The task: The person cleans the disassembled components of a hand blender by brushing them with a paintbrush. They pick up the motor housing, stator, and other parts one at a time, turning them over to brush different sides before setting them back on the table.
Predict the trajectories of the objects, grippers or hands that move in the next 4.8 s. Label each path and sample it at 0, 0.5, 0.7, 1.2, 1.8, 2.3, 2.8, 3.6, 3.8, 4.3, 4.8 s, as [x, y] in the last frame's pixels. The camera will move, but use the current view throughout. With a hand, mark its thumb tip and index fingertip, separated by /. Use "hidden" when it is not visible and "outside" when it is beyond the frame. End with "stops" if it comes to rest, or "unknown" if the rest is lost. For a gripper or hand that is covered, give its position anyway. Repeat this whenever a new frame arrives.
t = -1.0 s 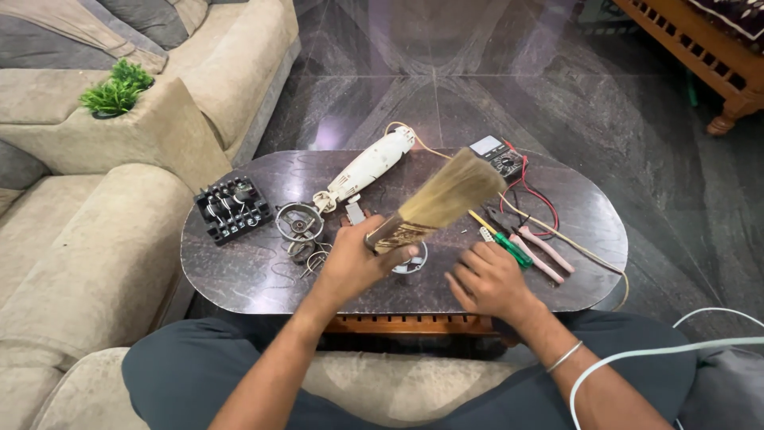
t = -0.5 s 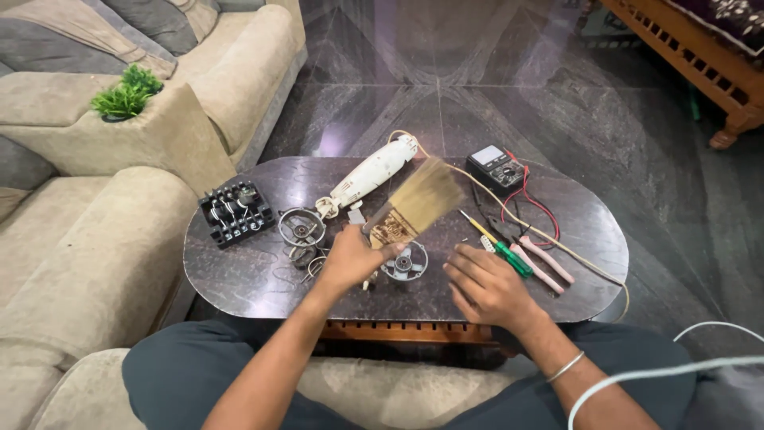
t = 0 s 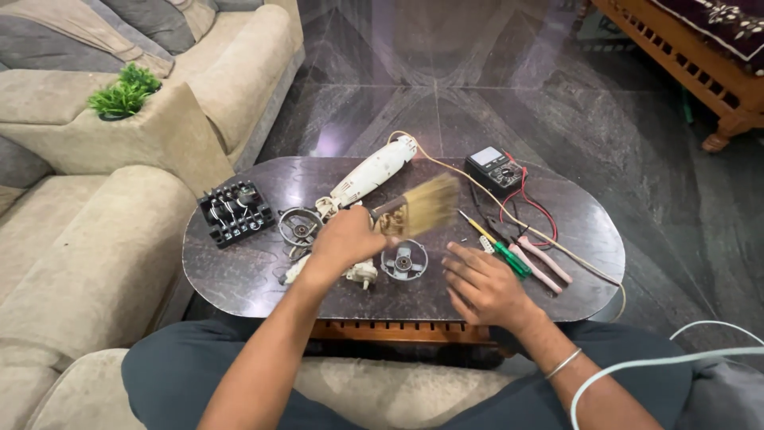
wide paintbrush: [389, 220] [388, 198] [379, 209] [374, 211] [426, 261] [422, 220] [422, 222] [344, 181] [377, 214] [408, 221] [451, 244]
left hand: [393, 243]/[370, 236] [387, 219]/[375, 217] [386, 231]/[358, 229] [384, 229]/[363, 224] [437, 263]/[408, 271] [422, 231]/[401, 215] [431, 243]/[401, 226] [353, 195]/[317, 191] [390, 227]/[349, 223] [414, 232]/[383, 227] [458, 253]/[428, 244]
right hand: [451, 289]/[447, 271] [453, 280]/[446, 237] [458, 280]/[447, 236] [450, 281]/[438, 239] [448, 292]/[436, 262] [450, 300]/[435, 267] [445, 292]/[436, 263] [569, 231]/[483, 211] [566, 229]/[479, 212] [508, 229]/[462, 225] [513, 224]/[471, 222]

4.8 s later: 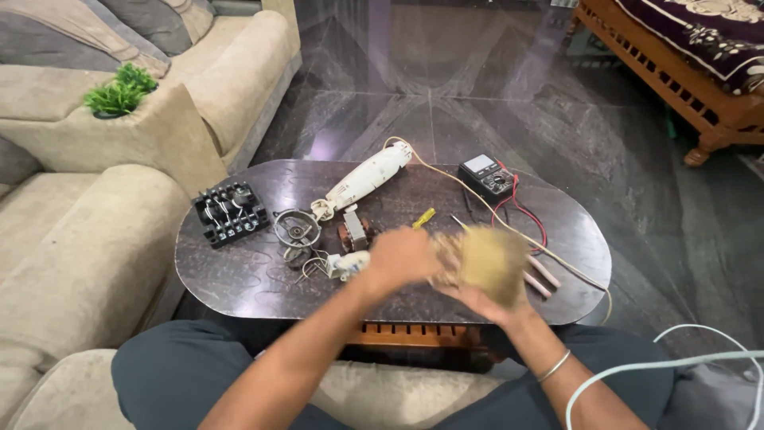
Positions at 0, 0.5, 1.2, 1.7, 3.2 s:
wide paintbrush: [444, 257] [389, 228] [509, 236] [510, 271] [479, 242]
round gray metal motor end bracket: [399, 270] [399, 270] [412, 271] [411, 240] [400, 231]
left hand: [451, 265]/[422, 256] [389, 238]/[384, 250] [407, 308]/[407, 246] [416, 279]/[406, 213] [392, 229]/[407, 213]
right hand: [503, 238]/[463, 236] [461, 265]/[447, 265] [506, 243]/[528, 223] [497, 273]/[511, 243] [471, 245]/[496, 226]

